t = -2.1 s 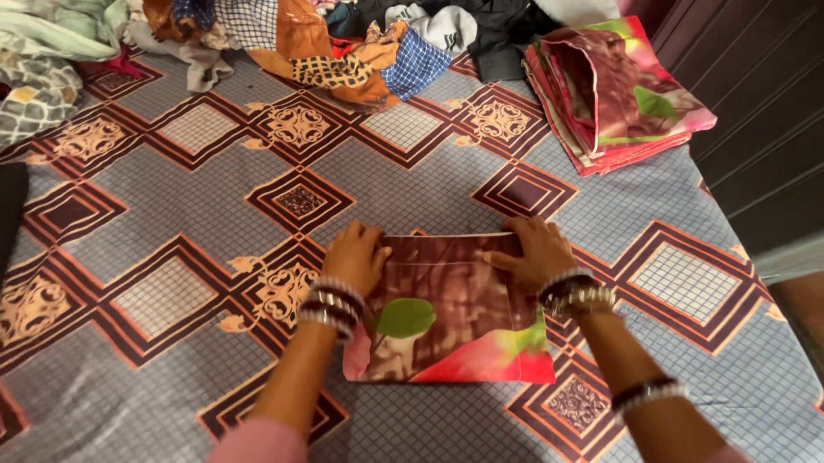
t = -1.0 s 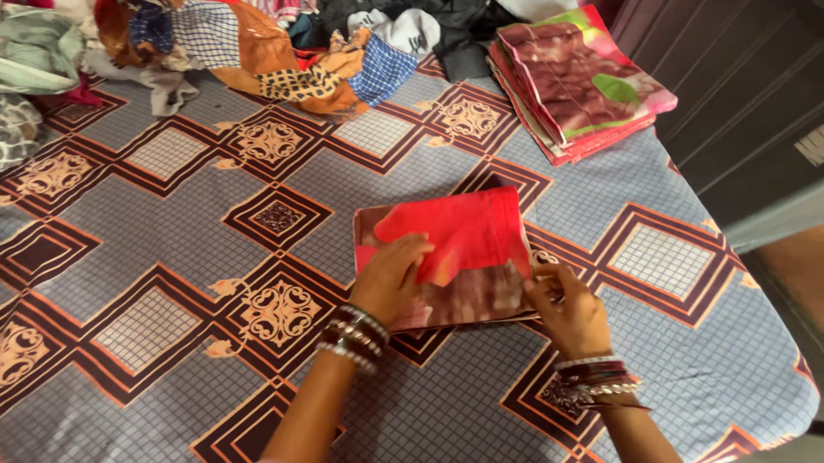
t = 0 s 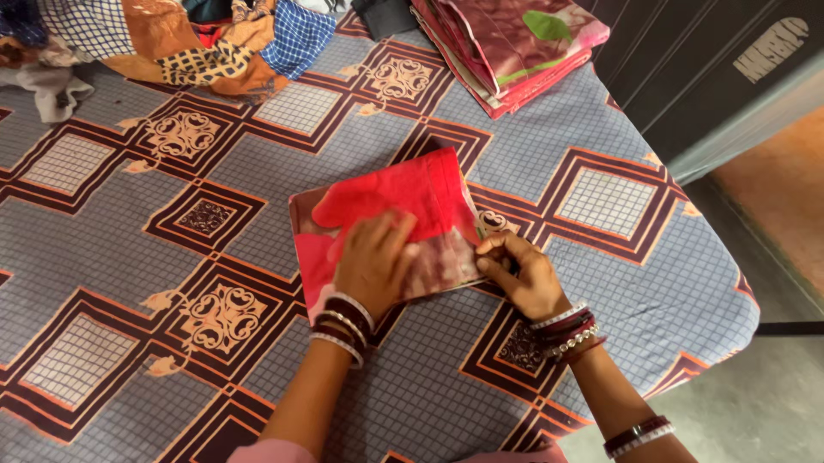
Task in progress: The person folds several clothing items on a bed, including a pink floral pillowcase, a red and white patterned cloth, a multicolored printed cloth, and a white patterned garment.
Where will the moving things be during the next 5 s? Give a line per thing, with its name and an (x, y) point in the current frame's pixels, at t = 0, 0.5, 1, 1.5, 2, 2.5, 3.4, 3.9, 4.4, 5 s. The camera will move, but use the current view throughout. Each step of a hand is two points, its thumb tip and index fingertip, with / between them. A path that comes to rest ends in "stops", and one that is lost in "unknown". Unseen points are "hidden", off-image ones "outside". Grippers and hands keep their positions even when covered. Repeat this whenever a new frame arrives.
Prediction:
red and pink floral pillowcase: (386, 231) (391, 240) (387, 248) (387, 248) (394, 249) (390, 239) (396, 227) (431, 220) outside (516, 60)
left hand: (413, 249)/(410, 217) (443, 290)/(439, 291) (470, 256)/(454, 212) (466, 255)/(453, 213) (364, 259)/(344, 222) (389, 233)/(376, 197) (323, 235)/(296, 214) (329, 258)/(347, 258) (373, 215)/(366, 205) (364, 236)/(365, 223)
right hand: (481, 266)/(481, 253) (487, 269)/(487, 255) (485, 256)/(487, 250) (471, 244)/(486, 252) (476, 248)/(488, 257) (392, 249)/(384, 209) (433, 204)/(468, 161) (505, 170)/(479, 174) outside (536, 103)/(543, 103)

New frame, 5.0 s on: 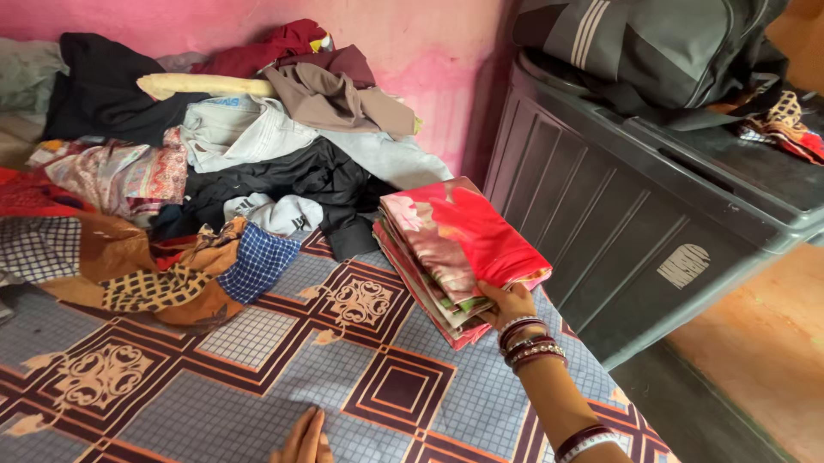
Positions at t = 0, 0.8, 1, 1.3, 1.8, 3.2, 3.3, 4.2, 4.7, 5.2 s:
red and pink floral pillowcase: (463, 238) (479, 208) stops
orange, red and blue patchwork cloth: (116, 264) (116, 264) (116, 264) (116, 264) (116, 264) (28, 310) (2, 339) outside outside outside
left hand: (315, 428)/(316, 411) outside/(299, 459) outside outside (22, 448)/(19, 418) (87, 381)/(101, 392) (54, 434)/(74, 444) outside outside unknown
right hand: (484, 283)/(491, 281) outside/(352, 452) outside outside (67, 455)/(72, 406) (89, 423)/(98, 387) (109, 431)/(118, 404) outside (206, 319)/(187, 297) (530, 194)/(529, 171)

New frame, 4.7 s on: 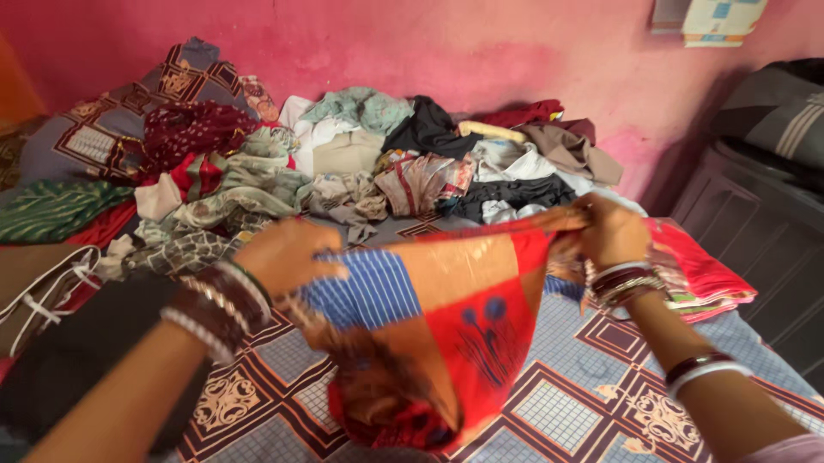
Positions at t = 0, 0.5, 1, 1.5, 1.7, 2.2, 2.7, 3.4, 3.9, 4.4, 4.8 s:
orange, red and blue patchwork cloth: (431, 322) (538, 223) (460, 268) (464, 340) (454, 332) (465, 324) (448, 333) (455, 348) (464, 350) (466, 329) (458, 335)
left hand: (345, 272)/(332, 257) (317, 132)/(314, 126) (222, 124)/(226, 145) (309, 248)/(304, 236) (319, 280)/(311, 266) (277, 388)/(277, 396) (289, 391)/(269, 408) (254, 435)/(239, 447) (305, 382)/(284, 366) (484, 350)/(473, 324) (474, 359)/(459, 332)
right hand: (579, 220)/(577, 205) (803, 180)/(802, 169) (772, 184)/(785, 183) (579, 247)/(583, 234) (520, 269)/(522, 253) (449, 318)/(446, 300) (625, 373)/(629, 352) outside (711, 388)/(703, 369) (492, 356)/(479, 326) (472, 332)/(467, 323)

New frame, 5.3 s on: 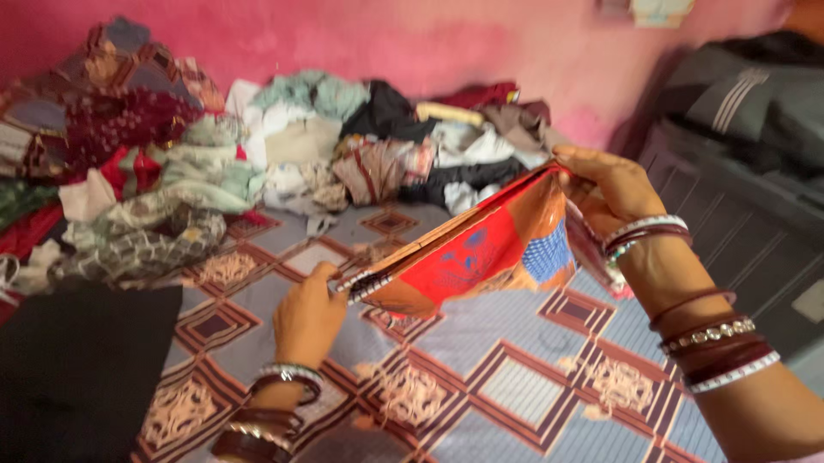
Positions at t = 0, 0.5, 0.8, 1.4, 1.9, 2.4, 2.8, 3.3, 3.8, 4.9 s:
orange, red and blue patchwork cloth: (470, 251) (486, 204) (520, 219) (581, 207) (433, 334) (435, 333) (436, 335) (446, 414) (445, 401) (433, 373)
left hand: (338, 293)/(333, 279) (334, 65)/(350, 63) (411, 73)/(413, 81) (441, 139)/(442, 147) (308, 262)/(308, 262) (364, 360)/(353, 335) (356, 439)/(382, 398) outside (404, 383)/(392, 358) (426, 337)/(421, 303)
right hand: (570, 156)/(563, 151) (666, 98)/(664, 83) (745, 122)/(728, 114) (720, 279)/(716, 262) (347, 431)/(339, 414) (557, 356)/(568, 333) (571, 376)/(587, 386) outside (466, 406)/(470, 371) (435, 334)/(430, 304)

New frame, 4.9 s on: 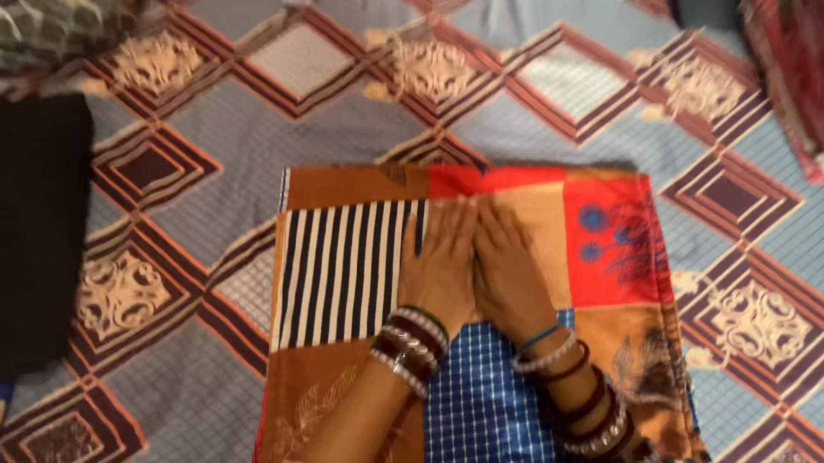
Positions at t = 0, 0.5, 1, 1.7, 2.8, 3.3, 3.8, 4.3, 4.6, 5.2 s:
orange, red and blue patchwork cloth: (470, 315) (478, 321) (484, 385) (552, 430) (620, 402) (620, 369) (590, 358) (588, 331) (588, 312) (593, 361)
left hand: (466, 256)/(466, 203) (412, 209)/(393, 165) (321, 384)/(293, 337) outside/(603, 428) outside outside outside outside (650, 426)/(658, 372) (577, 247)/(556, 205)
right hand: (482, 258)/(481, 211) (561, 211)/(590, 176) (662, 447)/(707, 392) (611, 382)/(573, 333) (658, 331)/(685, 265) outside/(739, 423) (559, 391)/(543, 329) (534, 356)/(500, 308) (539, 209)/(531, 160) (569, 264)/(575, 212)

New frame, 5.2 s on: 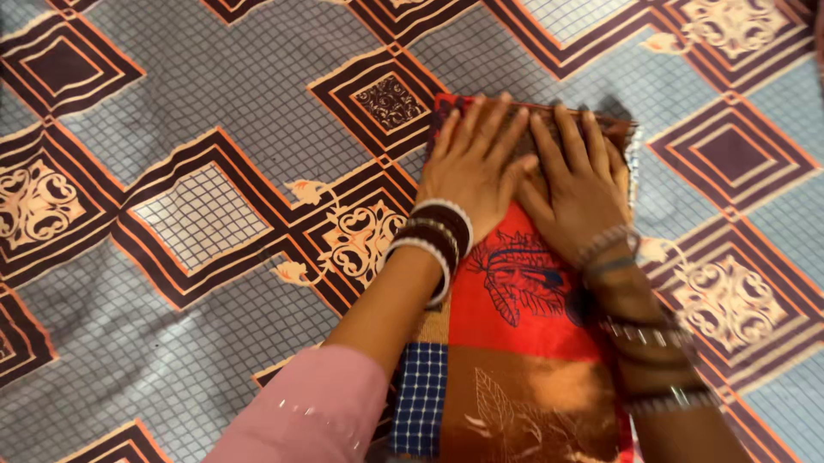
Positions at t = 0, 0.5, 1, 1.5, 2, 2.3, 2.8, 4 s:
orange, red and blue patchwork cloth: (521, 283) (530, 291) (518, 320) (483, 375) (499, 300) (511, 279) (504, 261) (518, 296)
left hand: (530, 160)/(520, 107) (490, 274)/(485, 204) (418, 437)/(471, 416) outside/(409, 462) (415, 225)/(421, 225) (437, 178)/(423, 181) (525, 308)/(535, 255) (427, 321)/(456, 302)
right hand: (518, 178)/(539, 118) (579, 269)/(625, 215) outside/(518, 418) (606, 444)/(597, 378) (587, 305)/(570, 298) (601, 276)/(611, 267) (532, 266)/(544, 218) (599, 354)/(606, 327)

